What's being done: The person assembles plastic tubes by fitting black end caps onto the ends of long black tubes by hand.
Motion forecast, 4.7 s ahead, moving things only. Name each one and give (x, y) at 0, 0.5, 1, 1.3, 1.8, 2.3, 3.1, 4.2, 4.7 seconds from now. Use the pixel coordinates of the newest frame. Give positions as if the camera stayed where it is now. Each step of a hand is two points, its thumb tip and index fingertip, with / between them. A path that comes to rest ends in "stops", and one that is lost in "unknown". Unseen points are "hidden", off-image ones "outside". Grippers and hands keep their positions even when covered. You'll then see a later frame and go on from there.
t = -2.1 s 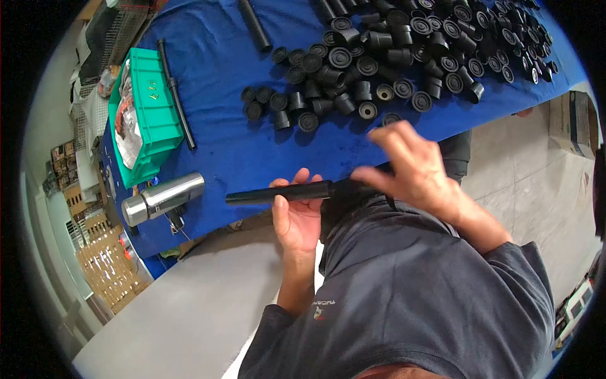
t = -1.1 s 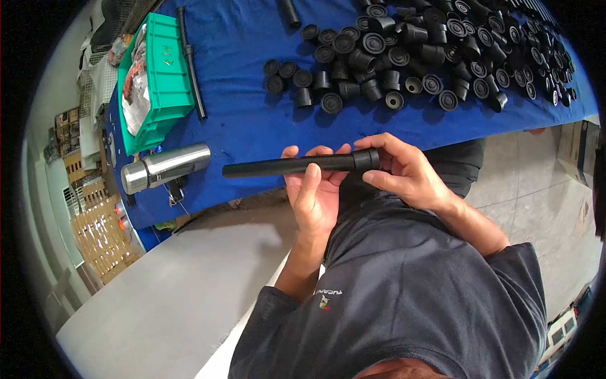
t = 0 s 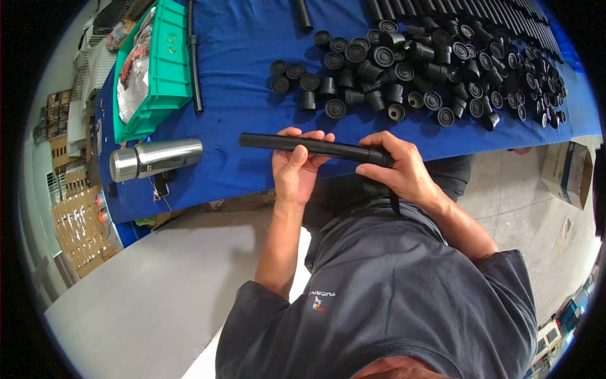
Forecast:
long black plastic tube: (311, 146) (302, 146) (297, 147) (298, 148) (296, 147) (287, 145) (290, 145) (308, 141) (310, 142)
black end cap: (381, 156) (375, 154) (373, 153) (372, 157) (369, 162) (363, 160) (366, 159) (378, 154) (381, 158)

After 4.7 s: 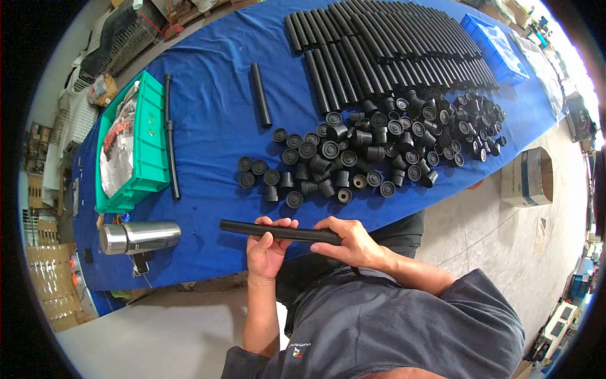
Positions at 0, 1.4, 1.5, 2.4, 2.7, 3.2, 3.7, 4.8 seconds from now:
long black plastic tube: (277, 232) (281, 237) (281, 237) (180, 149) (174, 152) (173, 153) (177, 160) (177, 160)
black end cap: (332, 238) (336, 230) (335, 231) (180, 120) (173, 124) stops
black end cap: (307, 150) (307, 150) (307, 150) (307, 150) (307, 150) (307, 150) (307, 150) (245, 209)
left hand: (268, 235)/(269, 219) (282, 244)/(287, 225) (281, 245)/(287, 227) (188, 153)/(178, 140) (179, 155)/(172, 153) (181, 153)/(171, 151) (264, 152)/(262, 134) (253, 212)/(238, 195)
right hand: (316, 248)/(316, 227) (324, 241)/(320, 224) (324, 241)/(320, 224) (323, 237)/(318, 218) stops

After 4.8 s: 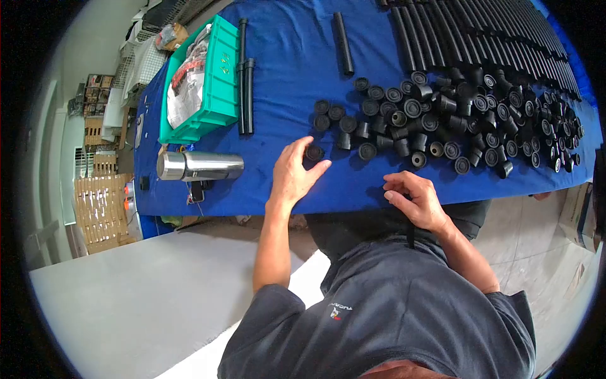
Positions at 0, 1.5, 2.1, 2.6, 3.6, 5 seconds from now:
long black plastic tube: (343, 43) (338, 208) (361, 209) (370, 214) (335, 206) (358, 229)
left hand: (322, 156)/(309, 137) (341, 207)/(337, 195) (360, 211)/(353, 193) (358, 223)/(354, 210) (318, 205)/(325, 191) (355, 240)/(362, 226)
right hand: (389, 196)/(387, 179) (374, 226)/(368, 189) (379, 233)/(375, 209) (382, 225)/(378, 194) (371, 239)/(366, 204) (365, 237)/(366, 216)

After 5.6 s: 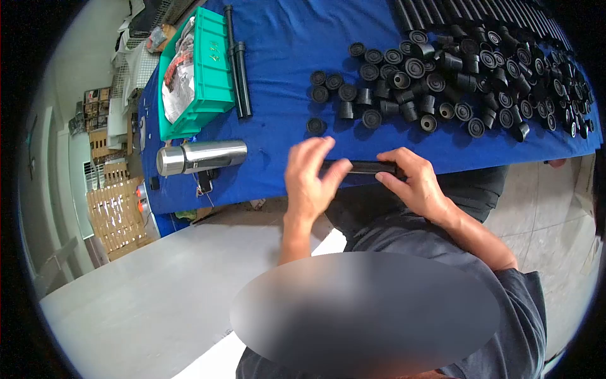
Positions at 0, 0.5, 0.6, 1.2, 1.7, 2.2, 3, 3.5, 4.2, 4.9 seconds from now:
long black plastic tube: (348, 167) (353, 162) (347, 164) (343, 163) (321, 172) (335, 173) (332, 170) (349, 157) stops
black end cap: (315, 126) (341, 140) (364, 149) (396, 153) (403, 156) (393, 172) (399, 170) (413, 164) stops
left hand: (345, 163)/(331, 140) (346, 149)/(338, 112) (371, 161)/(360, 116) (360, 178)/(367, 179) (302, 174)/(323, 161) (338, 176)/(341, 160) (361, 172)/(353, 159) (337, 161)/(340, 142) (343, 163)/(342, 147) (340, 160)/(337, 141)
right hand: (384, 177)/(383, 158) (380, 172)/(385, 143) (382, 170)/(387, 142) (393, 157)/(389, 143) (399, 171)/(397, 142) (391, 187)/(389, 154) (396, 185)/(395, 157) (396, 176)/(399, 154) stops

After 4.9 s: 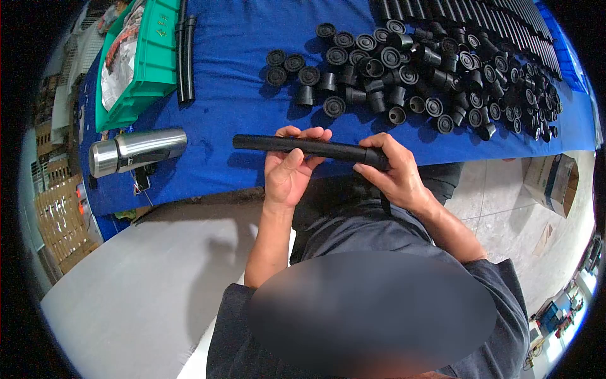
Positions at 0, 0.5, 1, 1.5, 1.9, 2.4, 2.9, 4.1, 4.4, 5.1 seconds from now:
long black plastic tube: (307, 147) (306, 151) (309, 148) (309, 149) (307, 150) (310, 151) (309, 150) (329, 170) (253, 13) outside
black end cap: (377, 159) (376, 164) (378, 163) (377, 163) (375, 162) (378, 165) (377, 163) (394, 160) outside outside
left hand: (299, 153)/(295, 130) (298, 157)/(294, 137) (299, 153)/(297, 132) (298, 155)/(295, 132) (299, 156)/(293, 135) (303, 154)/(298, 132) (301, 155)/(296, 134) (325, 184)/(327, 158) (246, 56)/(240, 46) outside
right hand: (357, 169)/(364, 145) (354, 174)/(362, 154) (355, 177)/(366, 148) (354, 175)/(364, 153) (357, 173)/(364, 147) (356, 173)/(365, 149) (356, 174)/(365, 152) (377, 176)/(380, 153) (373, 171)/(375, 131) (371, 168)/(373, 149)

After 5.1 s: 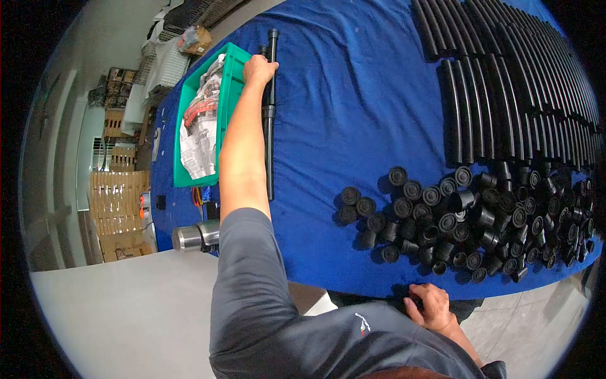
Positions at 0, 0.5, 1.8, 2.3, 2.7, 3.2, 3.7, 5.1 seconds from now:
black end cap: (274, 33) (271, 45) stops
bunch of three black tubes: (432, 27) (432, 27) (436, 21) (426, 20) (393, 26) (340, 101) (350, 136) (348, 131)
bunch of two black tubes: (457, 110) (457, 110) (457, 110) (457, 110) (457, 110) (457, 110) (457, 110) (406, 101)
left hand: (278, 65)/(264, 62) (269, 71)/(263, 69) (452, 35)/(451, 30) (444, 35)/(440, 28) (408, 42)/(411, 31) (361, 128)/(361, 114) (372, 171)/(372, 156) (418, 118)/(417, 105)

